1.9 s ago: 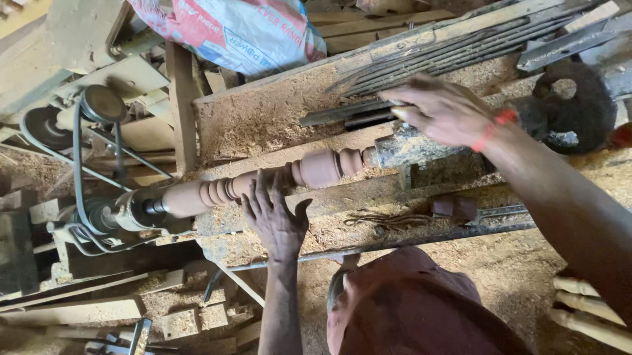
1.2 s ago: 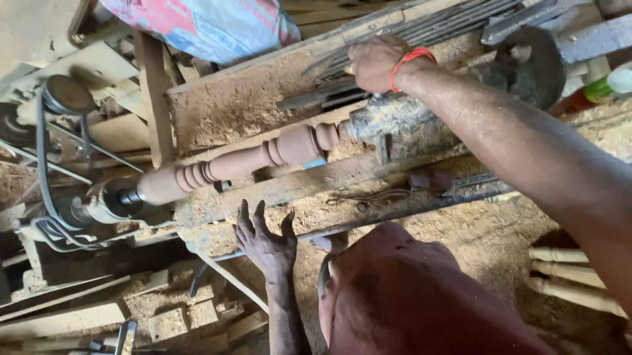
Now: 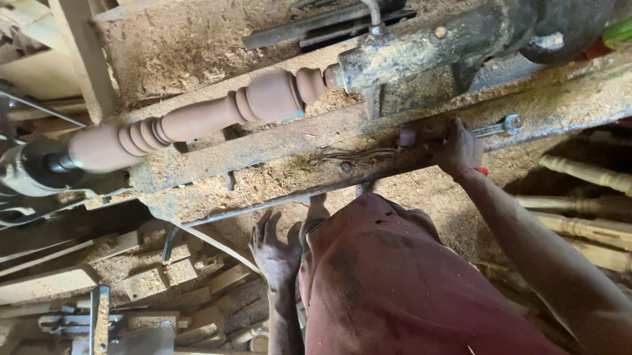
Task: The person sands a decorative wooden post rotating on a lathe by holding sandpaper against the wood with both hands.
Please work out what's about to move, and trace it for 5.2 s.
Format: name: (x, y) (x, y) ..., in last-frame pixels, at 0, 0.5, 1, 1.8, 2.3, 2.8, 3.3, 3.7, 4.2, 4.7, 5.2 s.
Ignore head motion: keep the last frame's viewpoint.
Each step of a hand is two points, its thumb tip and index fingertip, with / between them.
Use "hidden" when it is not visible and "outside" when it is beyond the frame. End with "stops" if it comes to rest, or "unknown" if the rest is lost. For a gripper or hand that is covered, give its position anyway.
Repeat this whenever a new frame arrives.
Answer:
reddish sandpaper strip: (423, 135) (366, 189) (284, 247) (254, 245) (184, 239) (30, 206) (63, 106) (163, 49) (199, 10) outside outside
left hand: (297, 223)/(278, 216) (331, 211)/(321, 193) (310, 191)/(316, 190) (310, 183)/(311, 175) (296, 185)/(297, 177) (296, 154)/(290, 150) (291, 112)/(308, 99) (298, 85)/(306, 74) (299, 72)/(305, 67) (304, 71)/(317, 66) (308, 80)/(316, 77)
right hand: (425, 144)/(448, 130) (406, 171)/(418, 170) (375, 183)/(368, 173) (373, 175)/(357, 156) (353, 192)/(337, 169) (344, 189)/(330, 164) (337, 154)/(339, 137) (327, 110)/(329, 94) (315, 108)/(311, 73) (311, 103)/(308, 73) (323, 119)/(318, 91)

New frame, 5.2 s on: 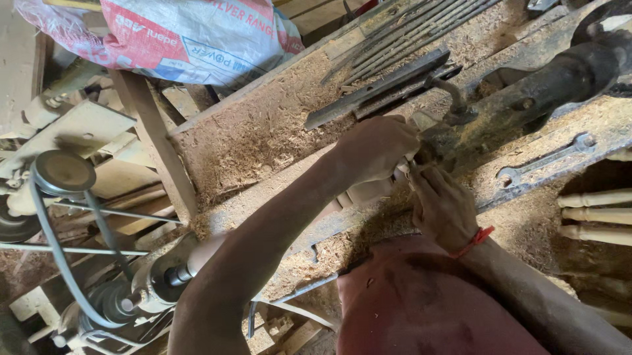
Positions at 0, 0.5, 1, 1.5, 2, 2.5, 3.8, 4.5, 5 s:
left hand: (398, 157)/(407, 154) (402, 160)/(414, 151) (402, 144)/(410, 142) (401, 157)/(404, 152) (400, 158)/(405, 154) (400, 154)/(403, 148) (399, 153)/(400, 154) (408, 160)/(399, 159) (400, 155)/(400, 156)
right hand: (417, 190)/(412, 167) (422, 183)/(417, 166) (440, 178)/(419, 155) (428, 187)/(409, 164) (433, 178)/(414, 164) (434, 171)/(411, 159) (441, 176)/(415, 165) (435, 179)/(412, 170) (438, 174)/(420, 168)

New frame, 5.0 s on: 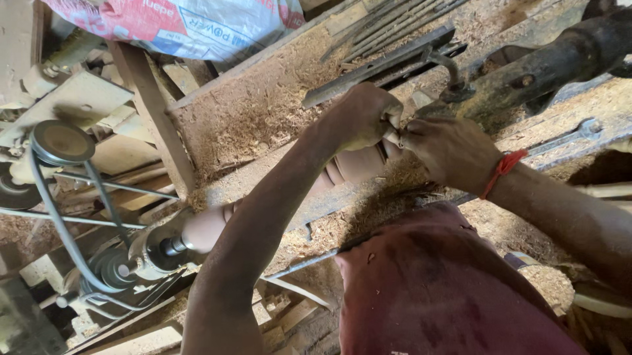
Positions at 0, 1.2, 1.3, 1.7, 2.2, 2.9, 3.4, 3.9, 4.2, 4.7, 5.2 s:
reddish sandpaper strip: (393, 135) (395, 134) (394, 133) (395, 119) (398, 132) (391, 134) (393, 136) (393, 137) (392, 138) (391, 132) (393, 125)
left hand: (392, 126)/(392, 127) (392, 125)/(391, 127) (392, 125)/(392, 127) (383, 112)/(386, 109) (389, 114)/(397, 113) (391, 126)/(388, 123) (389, 122)/(388, 124) (388, 126)/(389, 126) (388, 130)/(390, 128) (387, 127)/(395, 122) (387, 115)/(386, 117)
right hand: (429, 147)/(412, 141) (417, 147)/(415, 140) (412, 147)/(410, 140) (419, 134)/(408, 116) (415, 151)/(406, 130) (405, 157)/(400, 128) (404, 151)/(399, 127) (410, 158)/(397, 132) (416, 158)/(399, 127) (419, 155)/(394, 120) (416, 143)/(399, 125)

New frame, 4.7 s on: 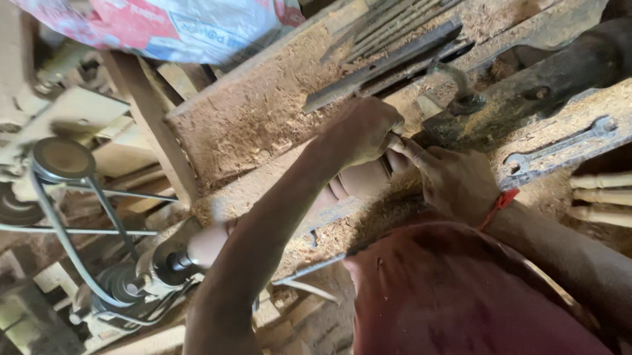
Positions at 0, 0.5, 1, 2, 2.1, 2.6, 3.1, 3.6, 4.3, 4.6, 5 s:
left hand: (390, 138)/(398, 131) (390, 125)/(389, 127) (390, 132)/(389, 131) (389, 132)/(391, 130) (387, 132)/(386, 132) (387, 133)/(384, 138) (383, 132)/(381, 139) (384, 131)/(382, 140) (390, 142)/(385, 141) (380, 139)/(383, 140) (378, 140)/(383, 140)
right hand: (425, 167)/(397, 133) (422, 155)/(403, 136) (418, 159)/(393, 134) (427, 152)/(395, 138) (428, 152)/(402, 140) (430, 151)/(406, 141) (429, 151)/(405, 136) (425, 150)/(404, 131) stops

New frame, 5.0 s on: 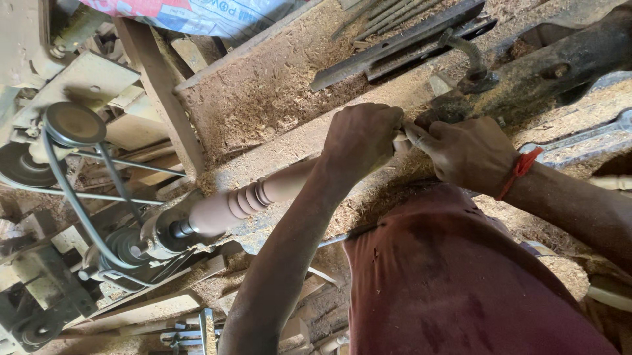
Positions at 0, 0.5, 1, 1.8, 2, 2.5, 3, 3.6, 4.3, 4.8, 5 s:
reddish sandpaper strip: (401, 137) (401, 137) (400, 137) (403, 138) (404, 137) (406, 133) (407, 131) (404, 112) (399, 126) stops
left hand: (385, 130)/(390, 130) (388, 130)/(389, 132) (384, 135)/(386, 134) (379, 128)/(388, 130) (387, 125)/(393, 125) (392, 124)/(395, 123) (395, 127)/(395, 121) (403, 104)/(400, 104) (397, 118)/(402, 117) (398, 116)/(403, 113) (397, 115)/(405, 111)
right hand: (432, 138)/(408, 117) (432, 141)/(405, 117) (431, 143)/(405, 117) (435, 142)/(410, 119) (438, 141)/(413, 119) (439, 138)/(417, 123) (439, 140)/(419, 125) (436, 133)/(418, 120) (421, 151)/(396, 118) (427, 144)/(401, 114) (429, 147)/(408, 118)

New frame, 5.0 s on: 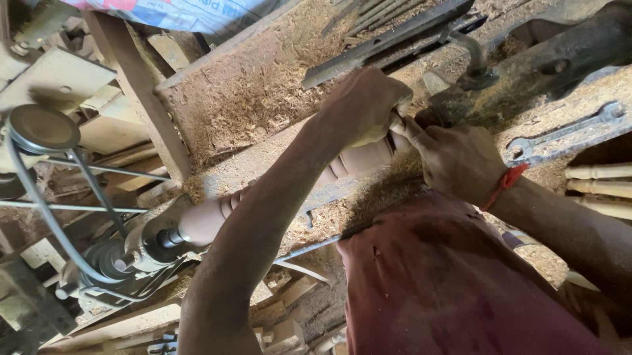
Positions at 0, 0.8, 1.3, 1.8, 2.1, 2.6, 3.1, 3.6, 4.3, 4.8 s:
reddish sandpaper strip: (397, 123) (427, 95) (438, 157) (417, 194) (390, 225) (368, 254) (357, 252) (363, 246) (366, 241) (361, 242)
left hand: (394, 112)/(402, 108) (413, 82)/(418, 82) (415, 131)/(429, 104) (402, 206)/(398, 166) (379, 243)/(368, 209) (353, 281)/(336, 266) (350, 263)/(334, 247) (342, 257)/(340, 237) (339, 261)/(334, 240) (335, 263)/(326, 244)
right hand: (427, 143)/(405, 115) (448, 120)/(428, 102) (463, 169)/(442, 172) (460, 203)/(428, 196) (432, 233)/(414, 230) (409, 245)/(380, 231) (390, 264)/(372, 246) (394, 254)/(389, 242) (401, 246)/(397, 234) (396, 244)/(390, 229)

